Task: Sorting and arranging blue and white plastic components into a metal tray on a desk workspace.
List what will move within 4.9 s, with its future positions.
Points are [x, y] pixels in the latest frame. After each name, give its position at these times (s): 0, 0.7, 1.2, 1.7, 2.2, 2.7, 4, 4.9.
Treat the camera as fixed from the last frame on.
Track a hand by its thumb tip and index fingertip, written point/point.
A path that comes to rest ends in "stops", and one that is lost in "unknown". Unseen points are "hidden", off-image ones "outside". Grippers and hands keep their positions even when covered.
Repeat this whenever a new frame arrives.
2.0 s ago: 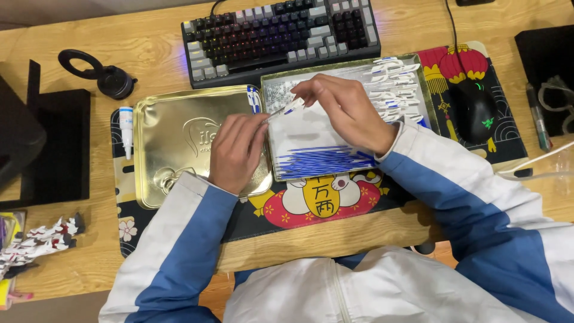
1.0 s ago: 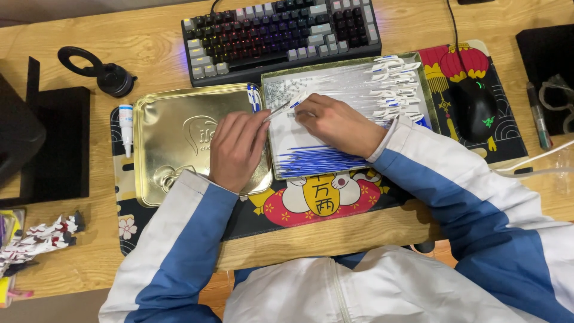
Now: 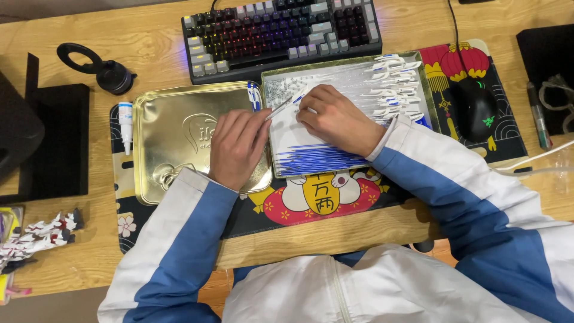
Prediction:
small metal spring: hidden hidden [304, 111] [312, 79] [308, 81] [307, 88] hidden hidden
right hand: [301, 118]/[301, 116] [307, 120]/[306, 117] [306, 114]/[306, 113] [311, 84]/[306, 78] [311, 83]/[309, 81] [311, 87]/[308, 84] [303, 158]/[306, 153] [317, 143]/[290, 128]

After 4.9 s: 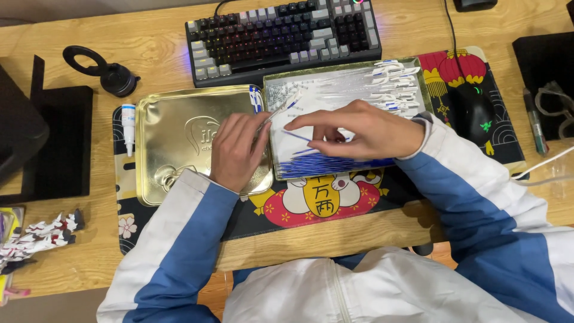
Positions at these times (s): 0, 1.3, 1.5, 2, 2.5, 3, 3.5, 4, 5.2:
clear pen barrel with white and blue clip: [281, 109] [283, 111] [282, 112] [284, 118] [281, 116] [284, 116] [285, 117] [288, 120] [292, 123]
thin blue ink refill: [321, 143] [346, 74] [346, 73] [319, 101] hidden hidden hidden hidden hidden
blue pen plunger: hidden hidden hidden hidden hidden [383, 147] [374, 126] [331, 102] [338, 113]
right hand: [318, 145]/[292, 130] [338, 84]/[318, 92] [338, 80]/[319, 88] [316, 105]/[297, 107] [368, 151]/[363, 152] [385, 154]/[386, 148] [365, 133]/[366, 126] [324, 112]/[317, 101] [327, 132]/[319, 110]

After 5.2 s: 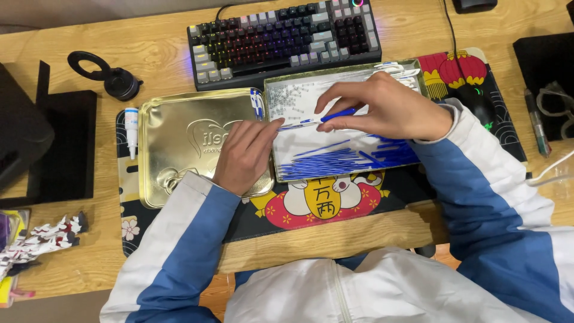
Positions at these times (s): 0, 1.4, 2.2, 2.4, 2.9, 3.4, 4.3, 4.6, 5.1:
clear pen barrel with white and blue clip: [292, 126] [285, 120] [283, 113] [284, 114] [284, 116] [286, 121] [286, 134] [290, 134] [290, 131]
blue pen plunger: [337, 115] [324, 103] [330, 92] [330, 93] [326, 99] [318, 113] [317, 125] [316, 128] [320, 123]
left hand: [275, 137]/[280, 121] [271, 132]/[275, 120] [266, 128]/[268, 114] [266, 128]/[268, 116] [268, 130]/[269, 119] [273, 132]/[277, 119] [275, 137]/[283, 127] stops
right hand: [327, 135]/[319, 112] [321, 101]/[313, 105] [326, 97]/[318, 94] [325, 98]/[317, 97] [320, 104]/[315, 107] [316, 116]/[301, 111] [311, 138]/[290, 137] [302, 142]/[288, 131] [293, 137]/[279, 118]

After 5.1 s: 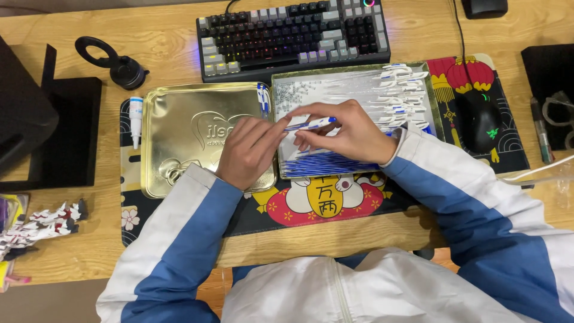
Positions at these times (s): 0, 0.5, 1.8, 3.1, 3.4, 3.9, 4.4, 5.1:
clear pen barrel with white and blue clip: [298, 127] [241, 109] [260, 113] [260, 111] [260, 111] [260, 111] [260, 111] hidden
blue pen plunger: [328, 120] [238, 82] [258, 89] hidden hidden hidden hidden hidden
clear pen barrel with white and blue clip: hidden hidden hidden hidden [368, 102] [370, 84] [302, 132] [281, 99]
left hand: [283, 134]/[292, 120] [246, 122]/[231, 95] [264, 125]/[257, 107] [262, 124]/[255, 102] [264, 125]/[255, 101] [260, 120]/[262, 98] [283, 134]/[292, 116] [264, 118]/[269, 102]
right hand: [301, 132]/[288, 113] [325, 101]/[308, 71] [347, 111]/[338, 106] [360, 111]/[363, 106] [356, 107]/[364, 100] [360, 85]/[361, 78] [303, 134]/[300, 131] [329, 83]/[311, 93]

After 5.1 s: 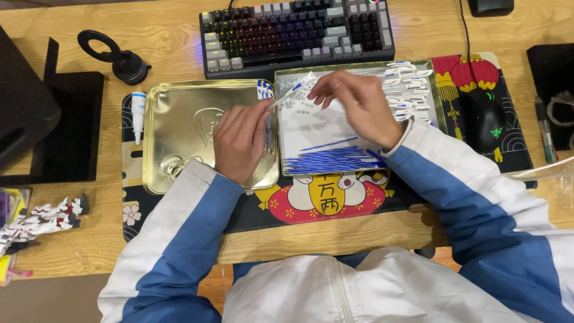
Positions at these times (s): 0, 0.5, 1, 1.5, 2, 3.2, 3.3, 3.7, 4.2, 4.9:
right hand: [333, 80]/[314, 90] [310, 159]/[312, 153] [308, 161]/[313, 159] [307, 122]/[310, 121] [312, 122]/[307, 120] [317, 120]/[313, 118] [316, 119]/[313, 118] [316, 117]/[315, 114] [319, 101]/[316, 99] [342, 120]/[343, 114]

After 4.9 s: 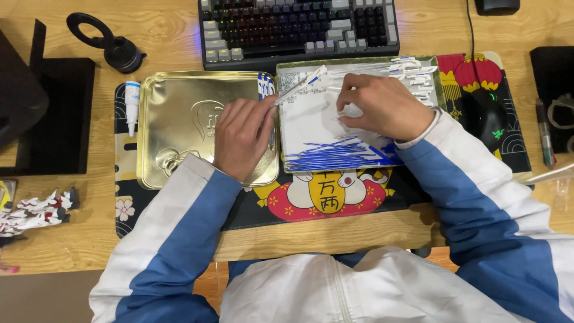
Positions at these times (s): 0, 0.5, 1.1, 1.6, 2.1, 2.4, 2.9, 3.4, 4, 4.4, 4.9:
small metal spring: hidden hidden hidden hidden [317, 108] [333, 66] [326, 72] [323, 76] hidden hidden hidden
right hand: [345, 117]/[346, 110] [348, 121]/[350, 118] [325, 103]/[321, 90] [323, 107]/[326, 107] [319, 106]/[317, 102] [335, 66]/[329, 64] [336, 70]/[328, 64] [336, 73]/[328, 69] [327, 91]/[320, 73] [309, 153]/[309, 146] [310, 158]/[310, 157]

